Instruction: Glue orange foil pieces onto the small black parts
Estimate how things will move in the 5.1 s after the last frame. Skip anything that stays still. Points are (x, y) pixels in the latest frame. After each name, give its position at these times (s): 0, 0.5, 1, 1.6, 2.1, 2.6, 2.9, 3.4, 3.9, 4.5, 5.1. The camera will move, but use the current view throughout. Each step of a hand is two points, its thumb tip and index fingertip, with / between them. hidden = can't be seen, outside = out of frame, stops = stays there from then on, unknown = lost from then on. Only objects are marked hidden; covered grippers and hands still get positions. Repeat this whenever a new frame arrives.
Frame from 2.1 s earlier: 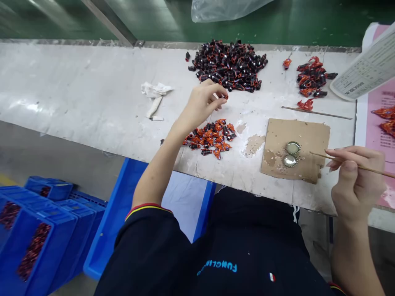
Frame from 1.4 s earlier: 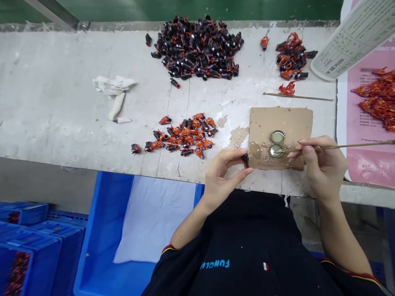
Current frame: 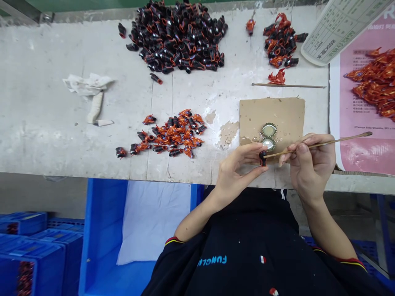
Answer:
thin wooden glue stick: (319, 145) (315, 146) (318, 147) (323, 147) outside outside (318, 191) (308, 186) (303, 189) (298, 186) (293, 187)
small black part: (263, 157) (262, 155) (261, 154) (261, 154) (249, 150) (258, 152) (273, 158) (275, 163) (273, 168) (265, 167) (260, 170)
orange foil piece: hidden hidden hidden hidden hidden outside (283, 165) (277, 165) (276, 170) (271, 168) (269, 171)
left hand: (274, 174)/(266, 148) (270, 171)/(264, 147) (271, 169)/(262, 145) (269, 168)/(262, 144) (256, 162)/(249, 141) (263, 164)/(260, 143) (273, 169)/(278, 148) (272, 170)/(286, 156) (284, 182)/(284, 160) (276, 176)/(279, 167) (275, 184)/(263, 153)
right hand: (298, 146)/(306, 146) (296, 145)/(302, 147) (298, 146)/(305, 149) (299, 146)/(304, 149) outside (387, 137)/(388, 145) (282, 170)/(285, 177) (274, 168)/(277, 174) (273, 169)/(276, 173) (268, 169)/(275, 170) (266, 172)/(261, 168)

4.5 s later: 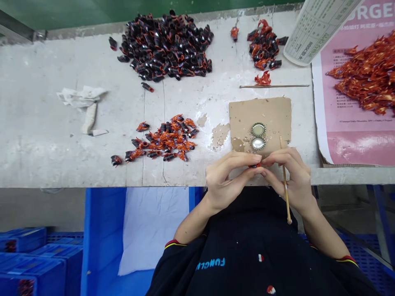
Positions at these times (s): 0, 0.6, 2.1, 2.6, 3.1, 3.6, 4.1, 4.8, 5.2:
thin wooden glue stick: (285, 181) (280, 182) (313, 138) (308, 146) (311, 143) (315, 140) (315, 133) (314, 138) (331, 137)
small black part: (147, 86) (147, 86) (146, 86) (182, 139) (230, 163) (240, 158) (241, 155) (239, 151) (246, 153)
left hand: (264, 173)/(263, 164) (261, 181)/(248, 152) (139, 93)/(148, 86) (193, 146)/(188, 138) (238, 174)/(229, 168) (247, 168)/(244, 151) (250, 166)/(243, 149) (248, 162)/(242, 146) (255, 164)/(250, 147)
right hand: (258, 167)/(263, 168) (254, 170)/(249, 166) (289, 133)/(296, 109) (297, 139)/(288, 121) (286, 137)/(281, 128) (300, 131)/(296, 126) (311, 123)/(302, 125) (298, 129)/(297, 127) (328, 123)/(320, 125)

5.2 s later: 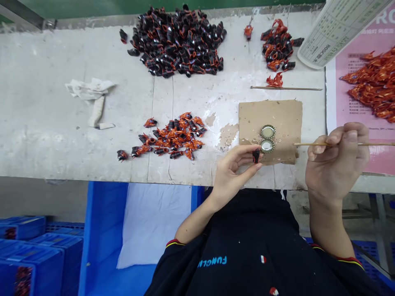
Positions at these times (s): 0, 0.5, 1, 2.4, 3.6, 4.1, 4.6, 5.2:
thin wooden glue stick: (347, 144) (325, 155) (325, 180) (321, 174) (315, 160) (326, 162) (326, 156) (318, 150)
small black part: (256, 155) (261, 160) stops
left hand: (265, 167)/(261, 149) (269, 173)/(266, 153) (266, 173)/(265, 155) (267, 173)/(265, 155) (269, 176)/(261, 157) (270, 177)/(263, 158) (266, 174)/(260, 155) (269, 174)/(263, 154)
right hand: (344, 130)/(336, 131) (306, 148)/(302, 145) (291, 169)/(286, 167) (299, 166)/(297, 162) (306, 153)/(305, 149) (327, 152)/(327, 148) (309, 145)/(309, 138) (315, 140)/(312, 139)

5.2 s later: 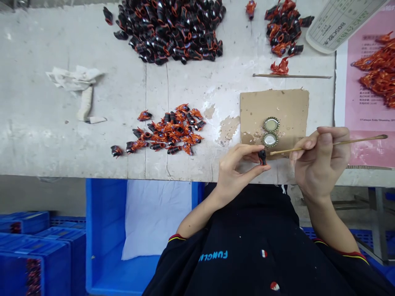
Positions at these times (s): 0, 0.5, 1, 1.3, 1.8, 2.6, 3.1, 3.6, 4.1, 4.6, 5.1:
thin wooden glue stick: (329, 144) (319, 145) (321, 146) (319, 148) (319, 147) (319, 149) outside outside (390, 166) (317, 186) (311, 183)
small black part: (262, 156) (262, 156) (261, 156) (261, 156) (260, 155) (260, 155) (254, 159) (253, 165) (265, 159) (269, 154) (273, 163)
orange foil piece: hidden hidden hidden hidden hidden hidden hidden outside outside (298, 168) (293, 166)
left hand: (272, 170)/(267, 149) (272, 171)/(267, 149) (271, 170)/(266, 149) (272, 169)/(265, 149) (270, 170)/(264, 149) (270, 168)/(262, 148) (270, 173)/(263, 150) (271, 175)/(267, 156) (278, 172)/(276, 151) (278, 164)/(280, 147) (281, 175)/(291, 160)
right hand: (327, 133)/(323, 132) (310, 138)/(308, 135) (312, 139)/(310, 138) (309, 141)/(308, 140) (310, 140)/(309, 139) (309, 141)/(305, 141) outside outside/(394, 113) (366, 139)/(366, 146) (282, 169)/(282, 173) (278, 166)/(280, 170)

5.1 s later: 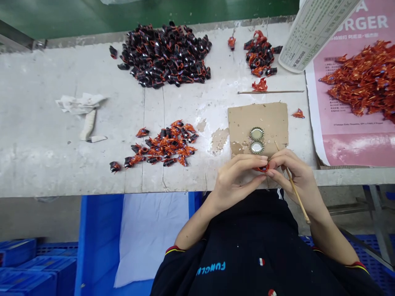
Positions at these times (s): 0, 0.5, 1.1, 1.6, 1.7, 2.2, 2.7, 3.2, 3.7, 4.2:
thin wooden glue stick: (293, 184) (289, 182) (283, 179) (279, 184) (279, 185) (285, 185) (306, 165) (306, 160) (311, 148) (310, 145)
small black part: (259, 168) (262, 168) (252, 170) (251, 170) (251, 165) (255, 161) (196, 141) (147, 125) stops
orange foil piece: (265, 169) (263, 170) (259, 169) (258, 171) (258, 167) (259, 165) (213, 149) (174, 135) (140, 123) (140, 123)
small black part: hidden hidden hidden hidden hidden hidden hidden hidden (213, 164) (223, 166)
left hand: (266, 178)/(270, 164) (271, 178)/(269, 161) (268, 179)/(258, 170) (266, 180)/(254, 170) (265, 178)/(257, 166) (267, 170)/(258, 163) (170, 131)/(163, 122) (178, 86)/(175, 81) (221, 172)/(217, 163) (227, 175)/(224, 159)
right hand: (263, 170)/(265, 174) (263, 172)/(264, 173) (259, 168)/(259, 165) (257, 171)/(246, 173) (258, 168)/(247, 170) (256, 168)/(250, 161) (279, 152)/(282, 140) (291, 147)/(288, 131) (281, 142)/(271, 132) (286, 137)/(279, 135)

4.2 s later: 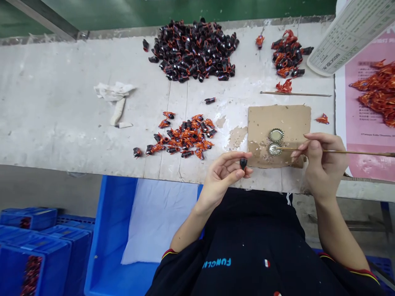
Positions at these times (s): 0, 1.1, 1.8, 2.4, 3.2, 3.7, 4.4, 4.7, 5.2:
thin wooden glue stick: (338, 151) (357, 140) (351, 147) (333, 159) (321, 157) (318, 157) (318, 159) (349, 160) outside
small black part: (243, 163) (250, 159) (251, 159) (264, 165) (265, 166) (264, 164) (263, 163) (262, 163) (255, 162)
left hand: (246, 172)/(244, 156) (263, 167)/(262, 146) (262, 167)/(262, 146) (276, 176)/(277, 154) (277, 177)/(277, 155) (277, 176)/(276, 155) (275, 174)/(275, 154) (273, 174)/(274, 152) (265, 169)/(267, 150)
right hand: (311, 141)/(303, 139) (368, 122)/(354, 125) (349, 136)/(336, 137) (331, 149)/(319, 153) (316, 150)/(306, 153) (313, 151)/(304, 154) (312, 153)/(302, 157) (359, 158)/(342, 154) (373, 121)/(368, 122)

